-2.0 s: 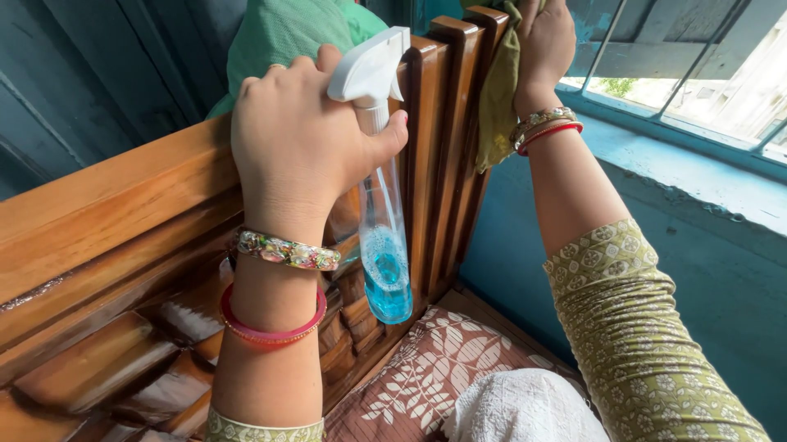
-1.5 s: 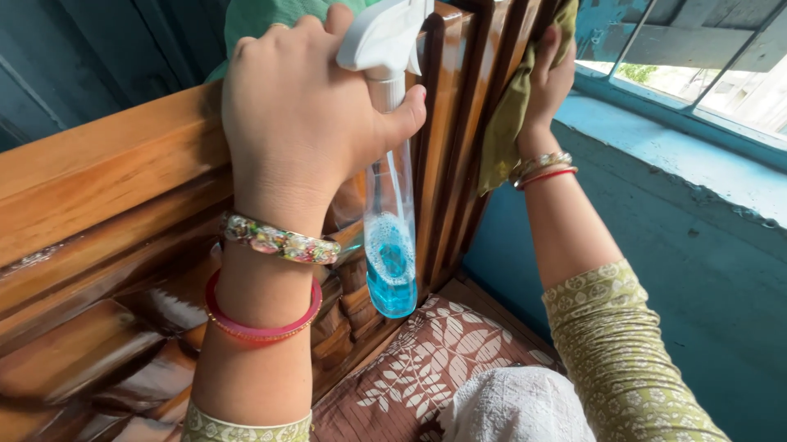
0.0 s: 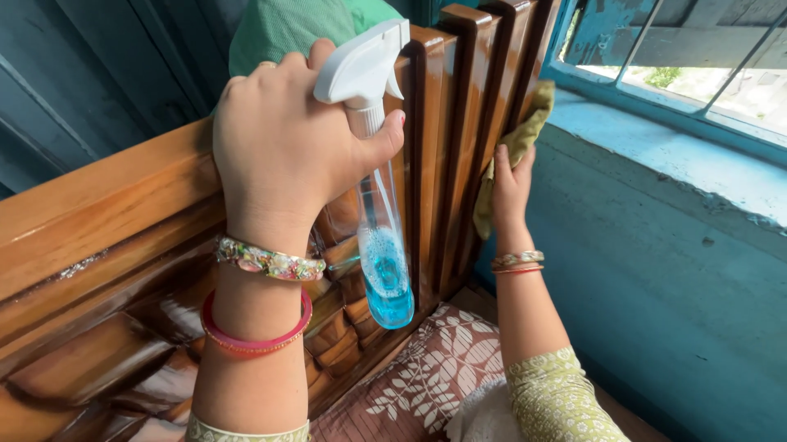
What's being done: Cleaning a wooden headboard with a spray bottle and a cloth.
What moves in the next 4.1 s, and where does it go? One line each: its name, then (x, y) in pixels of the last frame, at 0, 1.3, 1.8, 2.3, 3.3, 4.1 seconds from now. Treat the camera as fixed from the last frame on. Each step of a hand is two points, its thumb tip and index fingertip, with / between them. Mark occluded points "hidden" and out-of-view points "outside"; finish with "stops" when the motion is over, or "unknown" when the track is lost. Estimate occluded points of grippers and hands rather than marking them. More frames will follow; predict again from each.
clear spray bottle with white trigger and blue liquid: (378, 190) (369, 204) (376, 192) (368, 196) (368, 205) (355, 181)
olive green cloth: (514, 150) (452, 151) (443, 91) (480, 50) (469, 75) (464, 91)
left hand: (396, 110)/(329, 85) (391, 109)/(320, 81) (388, 101)/(327, 78) (387, 109)/(326, 82) (387, 120)/(328, 89) (363, 87)/(339, 60)
right hand: (500, 149)/(514, 133) (408, 202)/(394, 161) (429, 87)/(416, 45) outside (403, 8)/(426, 15) (351, 31)/(355, 35)

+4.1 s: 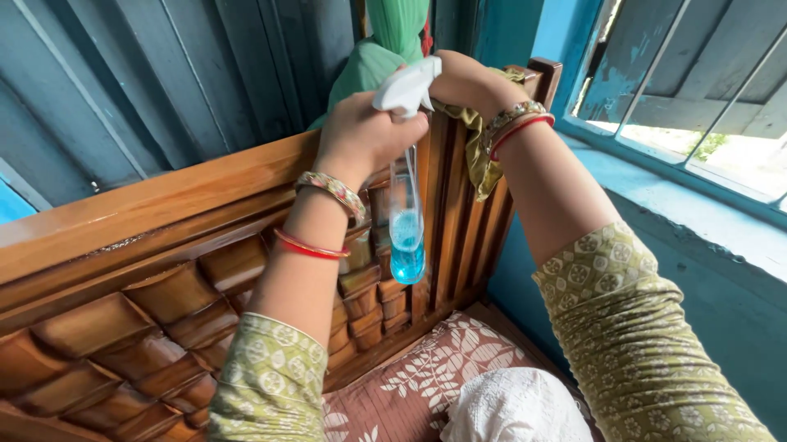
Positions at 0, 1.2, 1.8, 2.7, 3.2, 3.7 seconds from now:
clear spray bottle with white trigger and blue liquid: (405, 178) (1, 257) outside outside outside outside
olive green cloth: (483, 129) (359, 131) (363, 135) (73, 258) (88, 264) (274, 185)
left hand: (418, 118)/(403, 102) outside outside outside outside outside
right hand: (409, 84)/(410, 87) (301, 66)/(330, 62) (315, 100)/(333, 123) outside outside (209, 148)/(228, 132)

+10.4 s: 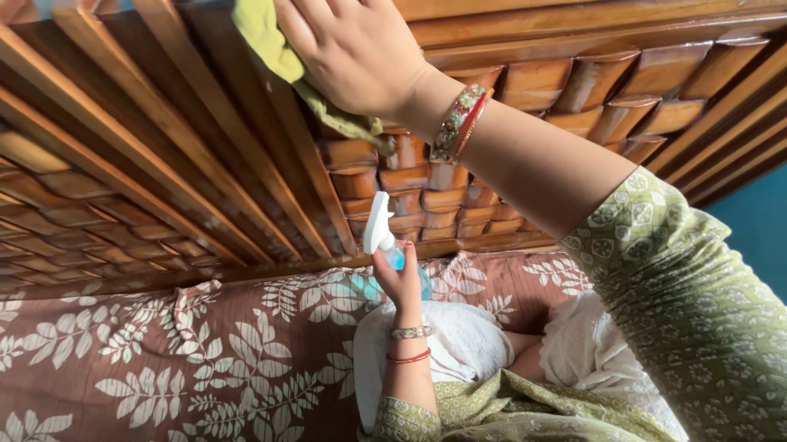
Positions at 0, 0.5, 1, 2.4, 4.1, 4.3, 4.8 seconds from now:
clear spray bottle with white trigger and blue liquid: (393, 249) (384, 267) (382, 289) (400, 282) (443, 297) (452, 318) (529, 389)
olive green cloth: (295, 68) (331, 70) (406, 55) (604, 72) hidden (594, 105) (556, 210)
left hand: (408, 243)/(395, 241) (409, 245)/(388, 237) (404, 248)/(383, 241) (402, 251)/(385, 243) (445, 262)/(424, 245) (445, 267)/(414, 250) (440, 298)/(403, 268)
right hand: (315, 46)/(290, 0) (358, 58)/outside (455, 76)/(418, 29) (564, 128)/(580, 76) unknown

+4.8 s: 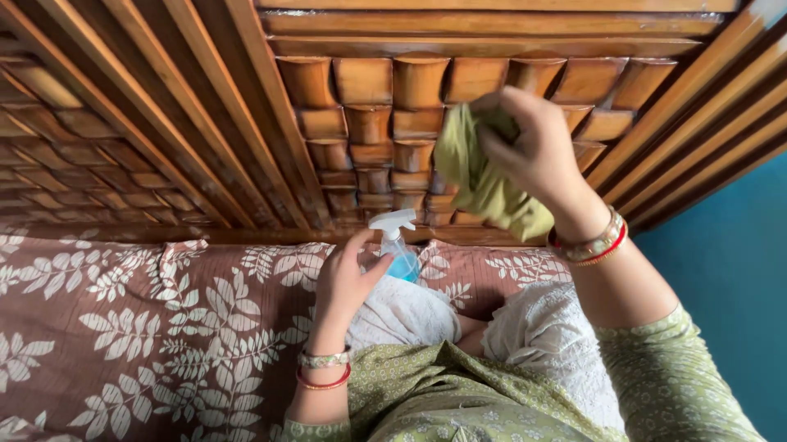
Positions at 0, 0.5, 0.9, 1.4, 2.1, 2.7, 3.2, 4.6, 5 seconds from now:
olive green cloth: (486, 172) (453, 241) (435, 263) (434, 256) (427, 235) (426, 234) (398, 261) (398, 17) (357, 38)
left hand: (393, 261)/(364, 233) (424, 244)/(428, 221) (406, 234)/(411, 222) (413, 230)/(421, 221) (396, 215)/(406, 203) (361, 217)/(360, 205) (386, 229)/(394, 209) (414, 251)/(391, 235) (413, 247)/(398, 240)
right hand: (485, 128)/(480, 108) (445, 186)/(447, 156) (460, 268)/(449, 219) (473, 256)/(467, 253) (485, 249)/(450, 244) (502, 209)/(489, 203) (456, 247)/(465, 212) outside (296, 36)/outside

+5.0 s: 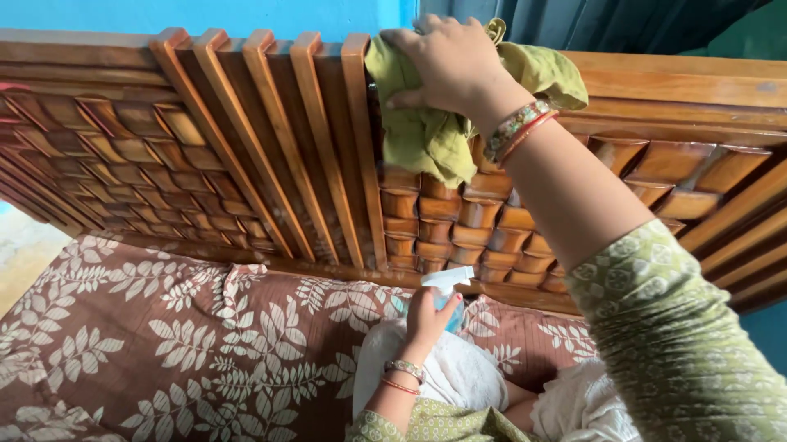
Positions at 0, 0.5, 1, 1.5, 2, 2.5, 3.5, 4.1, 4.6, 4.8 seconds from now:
clear spray bottle with white trigger and blue liquid: (448, 300) (376, 195) (405, 120) (410, 72) outside outside outside outside (320, 101) (276, 182)
olive green cloth: (443, 110) (526, 100) (596, 90) (590, 63) (608, 11) outside (641, 1) outside (412, 28) (402, 24)
left hand: (460, 297)/(445, 287) (399, 173)/(385, 154) (448, 60)/(440, 61) (440, 18)/(420, 17) outside outside outside outside (335, 91)/(311, 93) (299, 169)/(264, 173)

